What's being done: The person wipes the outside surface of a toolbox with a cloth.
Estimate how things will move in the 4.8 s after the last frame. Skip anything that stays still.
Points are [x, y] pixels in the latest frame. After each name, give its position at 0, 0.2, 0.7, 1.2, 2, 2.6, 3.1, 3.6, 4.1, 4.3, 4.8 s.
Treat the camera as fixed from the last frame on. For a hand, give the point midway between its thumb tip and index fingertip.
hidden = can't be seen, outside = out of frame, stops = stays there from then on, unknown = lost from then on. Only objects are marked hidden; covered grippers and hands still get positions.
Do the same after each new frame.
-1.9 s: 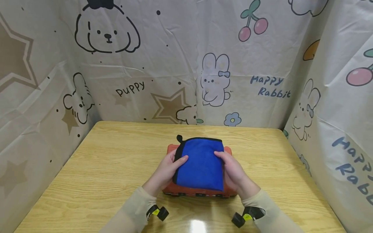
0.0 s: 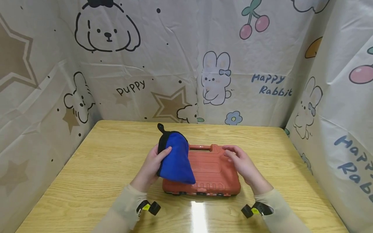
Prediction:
blue cloth with black trim: [175, 158] [171, 159] [155, 158] [146, 159] [144, 157] [153, 150] [165, 147] [165, 148] [162, 153] [162, 157] [160, 166]
left hand: [169, 143] [164, 144] [150, 142] [143, 142] [143, 140] [152, 136] [164, 134] [162, 136] [160, 140] [159, 143] unknown
right hand: [219, 148] [220, 149] [224, 152] [223, 153] stops

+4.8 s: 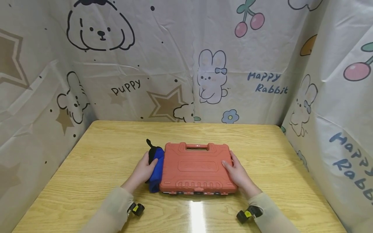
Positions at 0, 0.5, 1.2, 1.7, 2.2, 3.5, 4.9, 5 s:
blue cloth with black trim: [156, 167] [155, 177] [155, 185] [154, 187] [152, 190] [167, 168] [188, 171] [188, 170]
right hand: [222, 154] [222, 154] [222, 154] [222, 154] [222, 154] [222, 154] [195, 156] [196, 157]

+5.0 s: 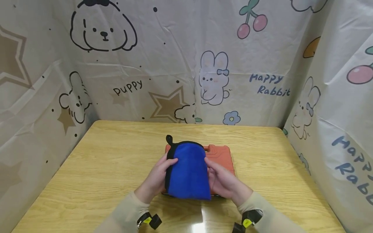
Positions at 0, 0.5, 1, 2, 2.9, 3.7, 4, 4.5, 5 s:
blue cloth with black trim: [189, 171] [191, 169] [193, 169] [226, 158] [244, 159] [260, 161] stops
left hand: [176, 151] [176, 152] [177, 154] [185, 146] [192, 149] [194, 148] [193, 147] [194, 144] [194, 139]
right hand: [196, 158] [194, 158] [198, 157] [229, 147] [247, 151] [262, 153] [263, 154] stops

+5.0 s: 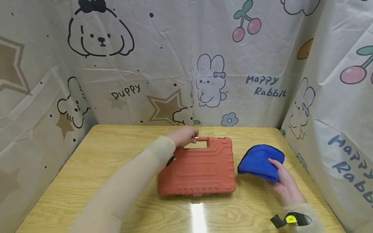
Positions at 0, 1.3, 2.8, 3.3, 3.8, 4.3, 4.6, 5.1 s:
red and black toolbox: [196, 166] [194, 157] [195, 163] [195, 159] [196, 152] [196, 154] [196, 158] [196, 171]
left hand: [193, 141] [192, 134] [193, 147] [193, 142] [194, 135] [194, 140] [193, 151] [193, 179]

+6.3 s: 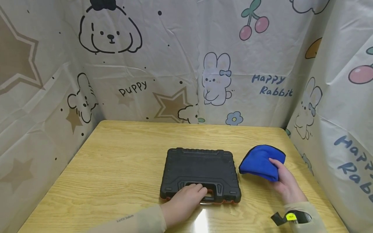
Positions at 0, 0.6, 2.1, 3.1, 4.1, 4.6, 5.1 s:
blue cloth with black trim: [262, 162] [260, 163] [260, 162] [257, 161] [226, 155] [228, 167] [230, 183]
left hand: [199, 196] [199, 196] [165, 151] stops
right hand: [264, 158] [263, 157] [263, 157] [257, 150] [217, 159] [220, 176] [221, 194]

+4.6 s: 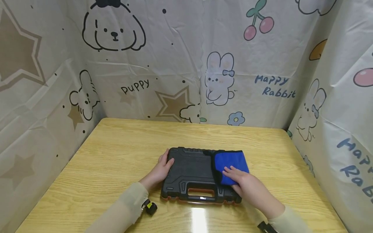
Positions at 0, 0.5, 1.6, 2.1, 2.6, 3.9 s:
blue cloth with black trim: [230, 168] [232, 184] [219, 153] [214, 160] [215, 179] [204, 154]
right hand: [222, 176] [223, 194] [206, 158] [203, 168] [203, 189] [192, 160]

